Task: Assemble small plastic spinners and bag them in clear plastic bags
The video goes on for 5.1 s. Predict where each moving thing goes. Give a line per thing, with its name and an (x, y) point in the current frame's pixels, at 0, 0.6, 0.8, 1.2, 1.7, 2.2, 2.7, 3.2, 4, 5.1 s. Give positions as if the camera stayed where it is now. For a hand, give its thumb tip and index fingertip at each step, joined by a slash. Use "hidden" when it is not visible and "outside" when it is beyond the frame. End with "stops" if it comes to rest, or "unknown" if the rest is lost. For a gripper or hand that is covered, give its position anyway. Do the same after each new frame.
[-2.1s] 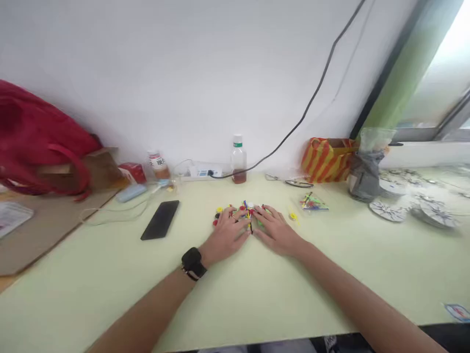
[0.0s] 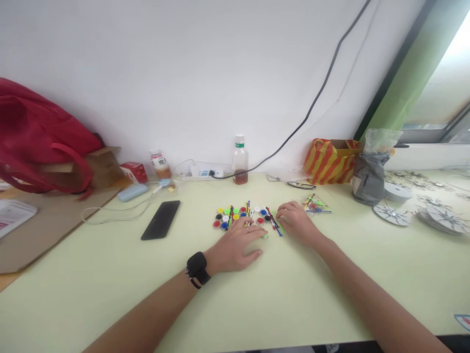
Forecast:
green plastic spinner disc: (265, 235) (249, 231) (247, 230) (254, 229) (253, 231) (255, 231) (256, 232) (255, 233) (255, 227) (256, 228)
green plastic spinner arrow: hidden hidden (275, 214) (265, 230) (263, 230) (254, 233) (249, 235) (257, 233) (258, 233) (258, 229)
left hand: (261, 253)/(271, 236) (256, 234)/(255, 229) (257, 234)/(254, 230) (261, 243)/(262, 222) (258, 237)/(262, 228) (257, 237)/(262, 229) (256, 236)/(262, 231) (258, 238)/(262, 233) (255, 231)/(253, 225) (257, 233)/(256, 227)
right hand: (280, 218)/(277, 222) (275, 217)/(269, 214) (274, 222)/(275, 221) (263, 232)/(261, 232) (260, 233)/(259, 232) (262, 233)/(264, 233) (263, 235)/(264, 235) (264, 233)/(265, 233) (269, 222)/(279, 243) (264, 231)/(266, 232)

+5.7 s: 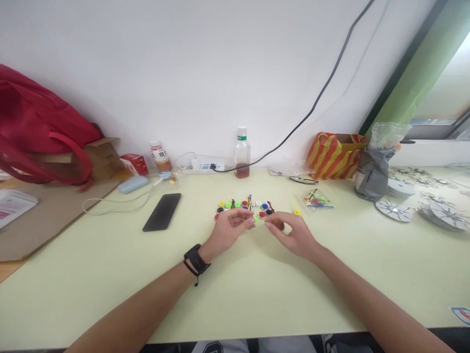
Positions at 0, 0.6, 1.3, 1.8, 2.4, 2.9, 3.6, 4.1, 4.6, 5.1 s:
green plastic spinner disc: (256, 221) (258, 222) (258, 223) (258, 223) (259, 225) (294, 189) (290, 201) (288, 208) stops
green plastic spinner arrow: (258, 222) (261, 226) (261, 226) (260, 228) (261, 222) (292, 185) (287, 198) (284, 206) stops
red plastic spinner arrow: hidden hidden hidden hidden hidden hidden hidden hidden (278, 212) (283, 194)
left hand: (256, 222)/(255, 216) (257, 223)/(256, 219) (258, 223)/(257, 219) (257, 223)/(256, 219) (262, 232)/(260, 226) (264, 239)/(267, 214) (260, 236)/(270, 227) (257, 233)/(264, 231) (258, 232)/(261, 229) (256, 228)/(258, 224)
right hand: (268, 225)/(264, 226) (270, 224)/(277, 235) (266, 233)/(258, 223) (265, 230)/(273, 244) (261, 228)/(262, 231) (299, 192)/(296, 193) (285, 206)/(284, 210) (282, 206)/(279, 205) (280, 207)/(279, 209) (288, 198)/(286, 199)

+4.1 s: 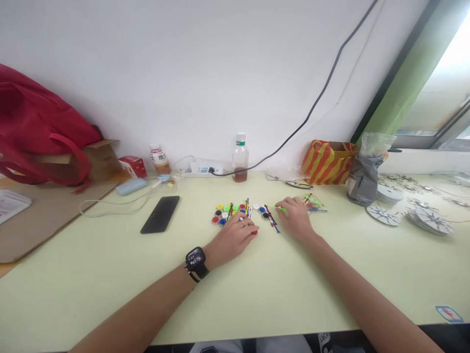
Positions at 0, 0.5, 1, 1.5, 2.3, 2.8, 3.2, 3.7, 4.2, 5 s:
red plastic spinner disc: (254, 232) (252, 230) (249, 225) (249, 224) (251, 219) (254, 227) (253, 227) (257, 229) (256, 224) (257, 225)
red plastic spinner arrow: hidden (275, 215) (280, 198) (281, 201) (262, 217) (262, 227) (255, 227) (261, 227) stops
left hand: (255, 235)/(262, 234) (256, 234)/(258, 231) (254, 230)/(256, 226) (253, 228)/(256, 224) (256, 230)/(257, 215) (260, 233)/(264, 224) (257, 231)/(259, 225) (260, 234)/(261, 230) (256, 228)/(254, 222) (257, 230)/(255, 224)
right hand: (279, 210)/(276, 208) (277, 210)/(276, 212) (284, 202)/(282, 202) (285, 202)/(280, 201) (265, 221)/(259, 221) (259, 230)/(257, 224) (264, 225)/(261, 218) (264, 221)/(261, 218) (269, 222)/(265, 202) (258, 229)/(258, 229)

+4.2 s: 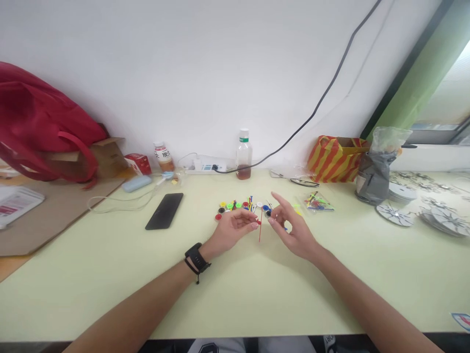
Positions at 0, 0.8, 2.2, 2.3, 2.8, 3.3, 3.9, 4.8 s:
red plastic spinner disc: (258, 223) (260, 224) (292, 210) hidden hidden hidden hidden (292, 209)
red plastic spinner arrow: (261, 226) (261, 224) (292, 208) hidden hidden hidden hidden (295, 208)
black plastic spinner disc: (269, 213) (269, 213) (269, 213) (269, 213) (267, 229) (262, 238) (254, 229) (257, 224)
black plastic spinner arrow: hidden hidden (276, 213) (276, 213) hidden hidden (278, 208) (265, 225)
left hand: (258, 227)/(256, 221) (259, 230)/(258, 223) (258, 226)/(259, 228) (258, 227)/(259, 229) (261, 243)/(269, 226) (263, 243)/(270, 240) (263, 235)/(258, 230) (261, 231)/(264, 221)
right hand: (272, 222)/(268, 201) (261, 229)/(261, 229) (293, 209)/(292, 210) (287, 209)/(285, 210) (278, 220)/(273, 217) (283, 214)/(275, 213) (283, 213)/(283, 217) (264, 227)/(260, 223)

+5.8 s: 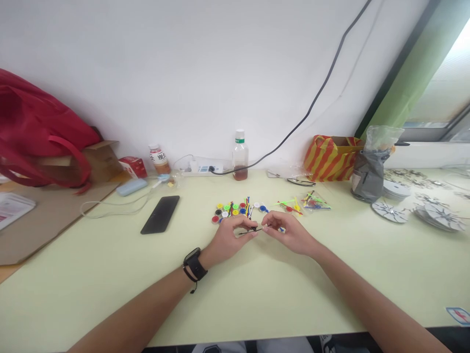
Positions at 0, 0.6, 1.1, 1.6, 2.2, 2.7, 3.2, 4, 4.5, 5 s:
black plastic spinner disc: (253, 228) (259, 229) (256, 223) (257, 225) (266, 215) (290, 221) (289, 215) hidden hidden hidden
black plastic spinner arrow: (250, 231) (260, 232) (258, 225) (259, 226) (269, 212) (288, 219) (285, 211) hidden hidden hidden
blue plastic spinner disc: (262, 208) (262, 208) (262, 208) (262, 208) (262, 208) (262, 208) (262, 208) (262, 209) (264, 220) (264, 220)
left hand: (258, 234)/(258, 228) (260, 235)/(260, 231) (257, 230)/(255, 222) (257, 230)/(254, 223) (258, 227)/(257, 218) (267, 256)/(255, 258) (267, 256)/(260, 259) (264, 251)/(261, 253) (259, 242)/(261, 240) (259, 242)/(265, 233)
right hand: (263, 228)/(264, 229) (265, 222)/(261, 217) (267, 223)/(263, 229) (259, 230)/(260, 227) (269, 216)/(269, 216) (294, 221)/(297, 227) (294, 216)/(292, 221) (269, 222)/(262, 208) (276, 219)/(271, 214) (277, 219)/(274, 222)

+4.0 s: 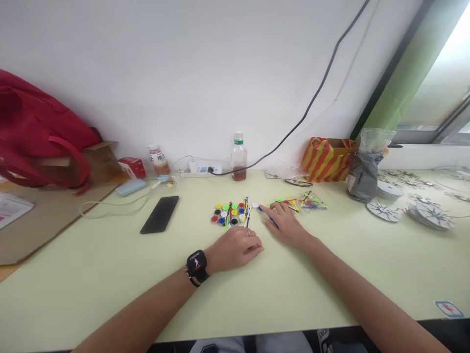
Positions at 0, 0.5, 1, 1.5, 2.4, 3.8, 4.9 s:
blue plastic spinner disc: (260, 209) (262, 220) stops
left hand: (262, 249)/(259, 252) (257, 240)/(259, 239) (257, 240)/(263, 232) (257, 237)/(263, 232) (257, 239)/(262, 236) stops
right hand: (267, 221)/(261, 208) (274, 219)/(269, 214) (275, 218)/(272, 222) (263, 217)/(264, 219) (263, 220)/(259, 220) stops

